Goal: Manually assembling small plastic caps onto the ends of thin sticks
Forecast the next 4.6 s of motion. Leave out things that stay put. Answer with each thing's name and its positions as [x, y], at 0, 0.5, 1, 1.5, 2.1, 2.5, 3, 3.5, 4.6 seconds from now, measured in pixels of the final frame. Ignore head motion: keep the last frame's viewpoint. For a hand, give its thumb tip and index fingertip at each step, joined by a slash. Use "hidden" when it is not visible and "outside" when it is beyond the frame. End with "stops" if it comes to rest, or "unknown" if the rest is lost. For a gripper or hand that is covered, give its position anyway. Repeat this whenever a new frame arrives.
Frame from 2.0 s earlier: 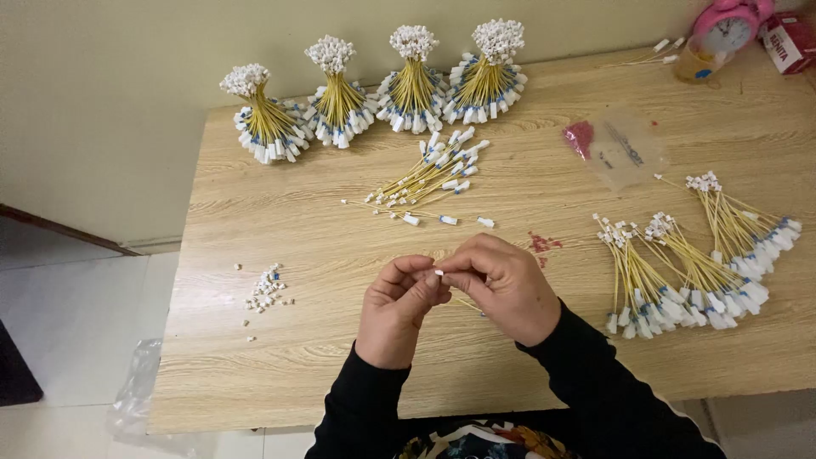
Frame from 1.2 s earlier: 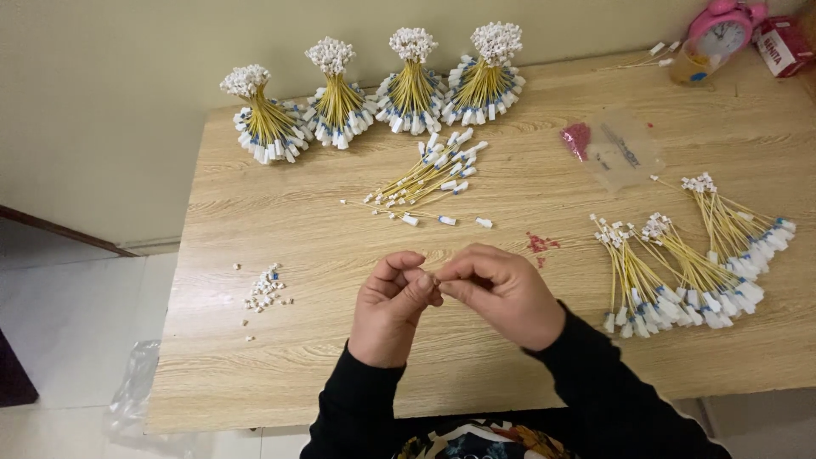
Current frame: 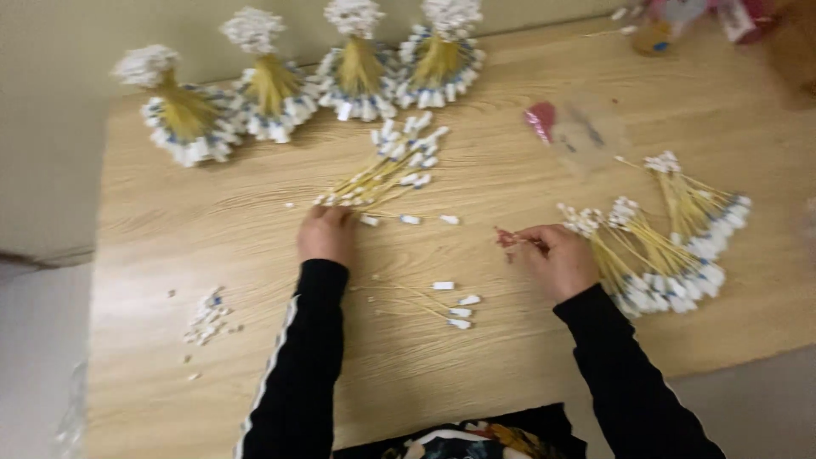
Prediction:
yellow wire stick with white ends: [375, 198] [372, 217] [400, 244] [431, 260] [435, 277] [438, 294] [440, 302] [432, 310] hidden
left hand: [351, 217]/[347, 210] [333, 240]/[332, 235] [356, 271]/[353, 261] [384, 283]/[385, 270] [396, 291]/[388, 273] [402, 294]/[391, 276] [407, 299]/[397, 281] [401, 303]/[387, 280] [335, 216]/[329, 210]
right hand: [526, 246]/[521, 236] [499, 229]/[501, 221] [495, 223]/[500, 225] [445, 281]/[437, 279] [418, 298]/[414, 293] [414, 301]/[414, 298] [411, 310]/[413, 302] [405, 316]/[407, 311] [504, 251]/[496, 241]

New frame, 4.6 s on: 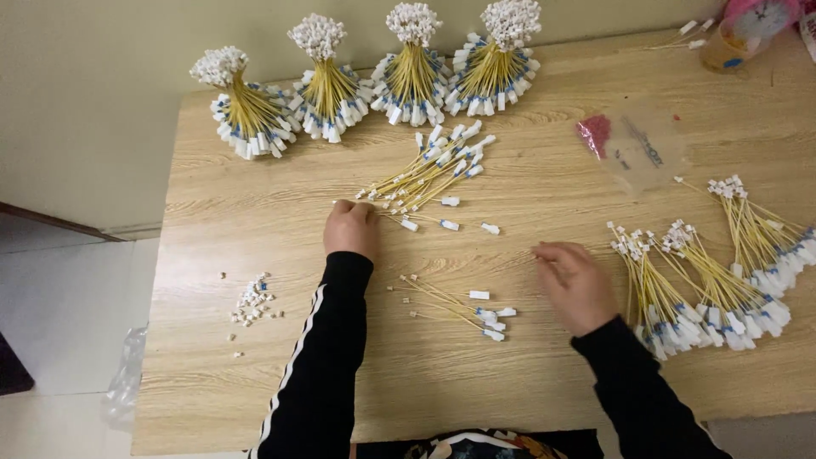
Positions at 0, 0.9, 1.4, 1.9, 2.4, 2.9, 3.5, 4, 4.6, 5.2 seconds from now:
yellow wire stick with white ends: [412, 215] [431, 274] [454, 288] [454, 288] [450, 292] [442, 305] [456, 318] [459, 331] [462, 339] [449, 335]
left hand: [375, 216]/[370, 209] [395, 284]/[391, 278] [409, 286]/[411, 277] [411, 289]/[413, 278] [409, 288]/[412, 281] [415, 289]/[418, 282] [421, 297]/[423, 287] [429, 305]/[419, 287] [436, 315]/[425, 291] [422, 317]/[411, 290]
right hand: [543, 266]/[536, 255] [542, 270]/[541, 257] [534, 252]/[538, 246] [540, 257]/[541, 251] [499, 247]/[502, 243] [487, 275]/[492, 265] [454, 305]/[449, 298] [448, 314]/[447, 309] [442, 328]/[446, 325] [437, 324]/[432, 319]

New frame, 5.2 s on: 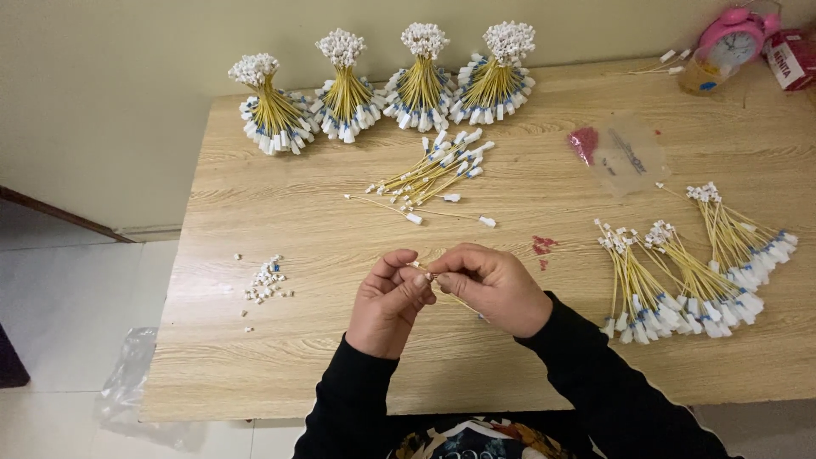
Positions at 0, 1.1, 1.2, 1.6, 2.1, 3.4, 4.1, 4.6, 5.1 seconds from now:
yellow wire stick with white ends: [383, 205] [374, 203] [380, 204] [380, 205] [402, 227] [425, 255] [436, 260] [444, 275] [443, 287]
left hand: [423, 278]/[414, 256] [338, 208]/[341, 191] [343, 199]/[342, 192] [338, 213]/[337, 209] [364, 243]/[361, 235] [392, 252]/[393, 245] [413, 247]/[403, 234] [421, 259]/[412, 243] [421, 268]/[410, 248]
right hand: [436, 275]/[432, 272] [539, 238]/[532, 228] [572, 242]/[562, 231] [540, 239]/[540, 232] [533, 237]/[535, 232] [511, 227]/[514, 221] [423, 243]/[422, 237] [426, 260]/[431, 257] [430, 272]/[424, 265]

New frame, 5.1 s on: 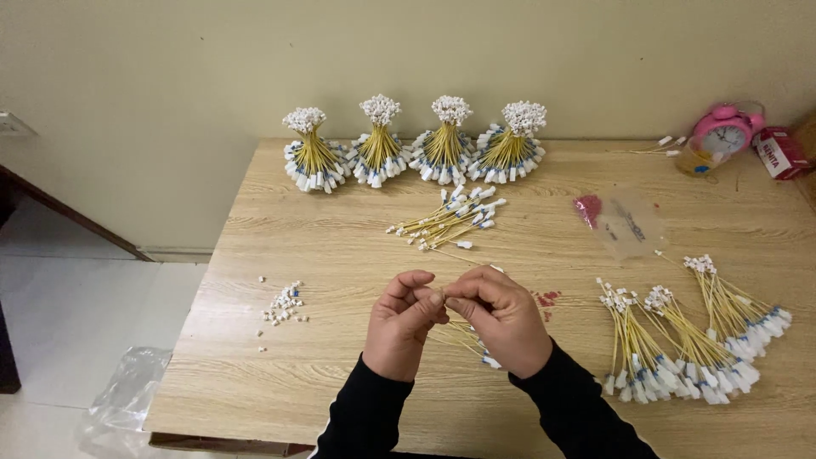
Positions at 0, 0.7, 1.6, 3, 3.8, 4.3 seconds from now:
yellow wire stick with white ends: [460, 312] [455, 328] hidden hidden hidden hidden
yellow wire stick with white ends: hidden hidden [447, 235] [496, 296] [493, 278] [486, 302]
left hand: [438, 298]/[430, 280] [438, 328]/[433, 315] [422, 247]/[417, 236] [438, 305]/[442, 293] [439, 301]/[437, 291] [457, 302]/[451, 286]
right hand: [448, 301]/[444, 294] [448, 325]/[440, 323] [538, 292]/[538, 285] [502, 322]/[494, 315] [458, 298]/[459, 294] [469, 299]/[471, 297]

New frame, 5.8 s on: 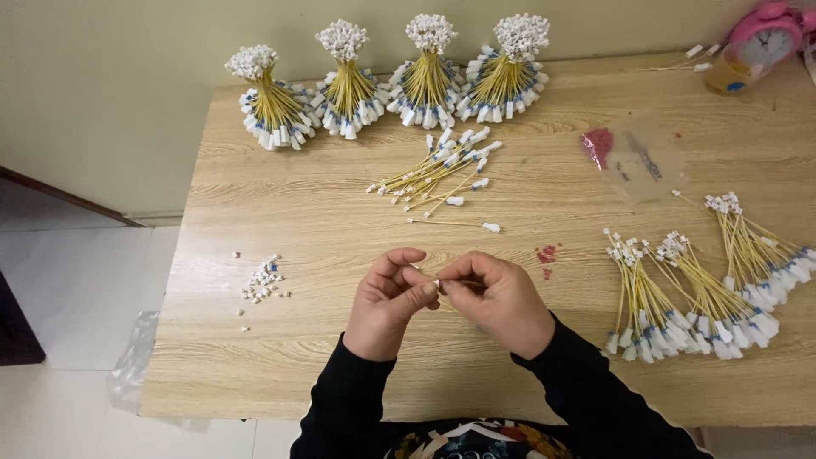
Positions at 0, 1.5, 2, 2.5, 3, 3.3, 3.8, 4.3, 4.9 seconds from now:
yellow wire stick with white ends: [454, 223] [440, 231] [452, 268] [450, 282] [454, 296] [454, 296] [450, 293] [456, 298] [453, 290]
left hand: [433, 287]/[421, 257] [407, 230]/[402, 225] [409, 248]/[413, 241] [411, 258]/[410, 250] [425, 274]/[420, 264] [426, 279]/[421, 266] [421, 274]/[417, 259] [430, 279]/[429, 266] [429, 276]/[426, 261]
right hand: [447, 290]/[443, 276] [537, 242]/[543, 243] [499, 255]/[496, 241] [453, 284]/[449, 272] [440, 290]/[433, 286] [437, 289]/[435, 290] [432, 292]/[433, 281] [435, 292]/[438, 280] [438, 288]/[435, 278]

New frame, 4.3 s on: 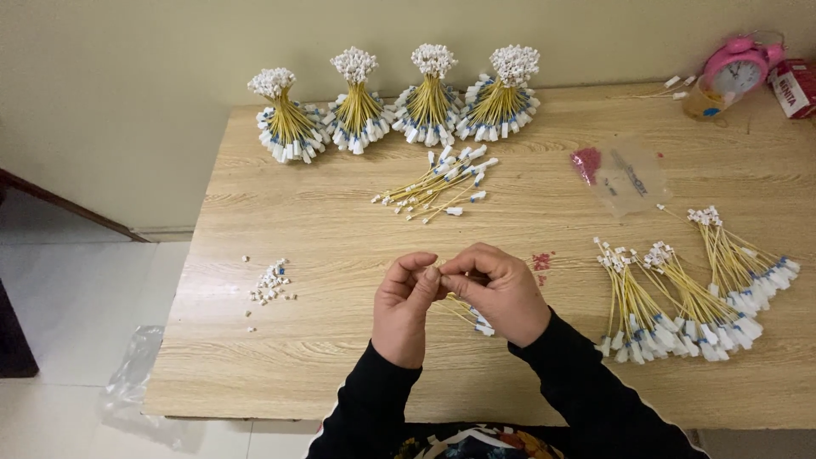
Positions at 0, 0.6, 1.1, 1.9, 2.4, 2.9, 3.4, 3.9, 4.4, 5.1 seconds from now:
yellow wire stick with white ends: hidden hidden hidden [441, 199] [418, 214] [443, 232] [451, 233] [473, 247] [477, 253] [471, 268]
left hand: [433, 270]/[432, 259] [432, 268]/[429, 255] [406, 254]/[400, 252] [419, 219]/[413, 216] [396, 243]/[394, 237] [408, 255]/[408, 246] [415, 257]/[417, 246] [430, 259]/[435, 248] [430, 261]/[434, 254] [442, 273]/[433, 257]
right hand: [438, 279]/[441, 268] [440, 277]/[437, 268] [553, 250]/[553, 240] [552, 249]/[555, 251] [557, 250]/[560, 246] [568, 246]/[569, 243] [561, 250]/[565, 252] [509, 246]/[512, 242] [448, 271]/[446, 259] [448, 270]/[448, 265]

